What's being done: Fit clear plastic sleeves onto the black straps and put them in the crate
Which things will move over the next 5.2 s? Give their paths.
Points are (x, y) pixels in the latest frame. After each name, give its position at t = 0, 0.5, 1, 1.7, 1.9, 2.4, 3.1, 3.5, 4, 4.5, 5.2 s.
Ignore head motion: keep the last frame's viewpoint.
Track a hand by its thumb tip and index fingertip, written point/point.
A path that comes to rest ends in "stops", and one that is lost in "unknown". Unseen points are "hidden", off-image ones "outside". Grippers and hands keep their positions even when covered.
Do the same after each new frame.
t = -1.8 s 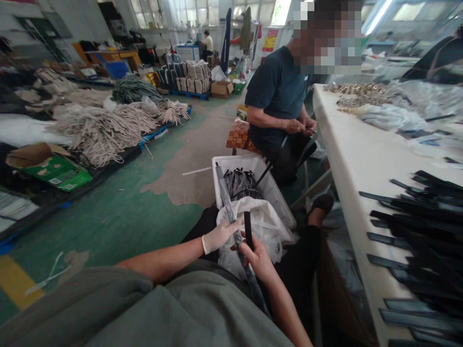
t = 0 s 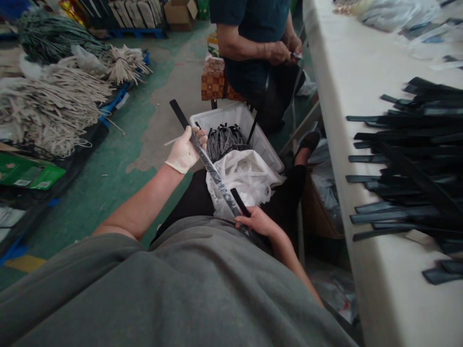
black strap in clear sleeve: (219, 182) (227, 183) (253, 121) hidden hidden hidden hidden hidden hidden hidden hidden
black strap: (245, 211) (275, 231) (275, 217) (276, 202) (275, 199) (256, 164) (247, 175) (230, 205) (230, 206) (227, 204) (221, 195)
clear plastic sleeve: hidden hidden hidden hidden hidden (231, 186) (183, 139) (188, 178) (199, 182) (201, 179) (197, 175)
left hand: (189, 126)/(199, 128) (186, 118)/(193, 118) (229, 102)/(232, 106) unknown
right hand: (235, 217)/(237, 224) (261, 232)/(263, 242) unknown

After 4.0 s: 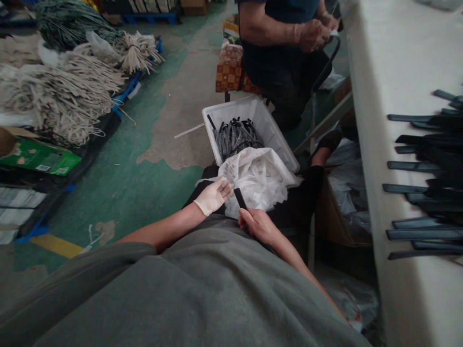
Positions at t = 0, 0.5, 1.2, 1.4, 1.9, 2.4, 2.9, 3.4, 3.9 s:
black strap: (244, 207) (241, 205) (235, 195) (242, 192) (232, 185) (236, 188) (237, 183) (260, 203) (245, 194)
clear plastic sleeve: (212, 180) (215, 177) (211, 173) (209, 176) (202, 175) (197, 174) (209, 172) (208, 172) (216, 183)
left hand: (224, 179)/(224, 181) (223, 178)/(225, 179) (226, 178)/(226, 181) (219, 177)/(221, 179) (221, 178)/(224, 182) (218, 175)/(224, 177) (230, 178)/(236, 181) (215, 171)/(221, 171) (232, 183)/(242, 190)
right hand: (239, 208)/(239, 225) (236, 208)/(237, 223) (233, 198)/(233, 205) (240, 193)/(235, 181) (234, 188)/(230, 174) (234, 189)/(231, 172) (240, 191)/(236, 177) (270, 230)/(265, 213) (247, 194)/(238, 194)

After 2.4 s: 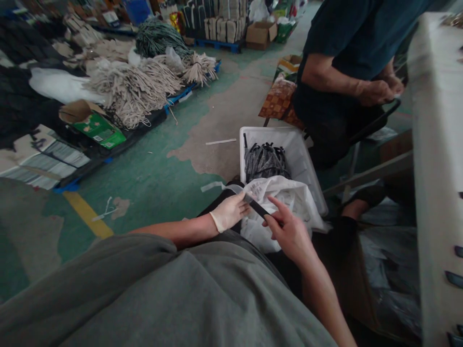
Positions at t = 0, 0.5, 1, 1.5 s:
black strap: (263, 213) (266, 209) (290, 238) (274, 223)
clear plastic sleeve: (229, 187) (241, 189) (239, 188) (247, 202)
left hand: (249, 194)/(253, 198) (261, 201)/(265, 206) (246, 189)/(253, 192) (261, 207)/(269, 217)
right hand: (263, 213)/(263, 196) (268, 218)/(266, 202) (300, 273)/(299, 252) (279, 224)/(268, 221)

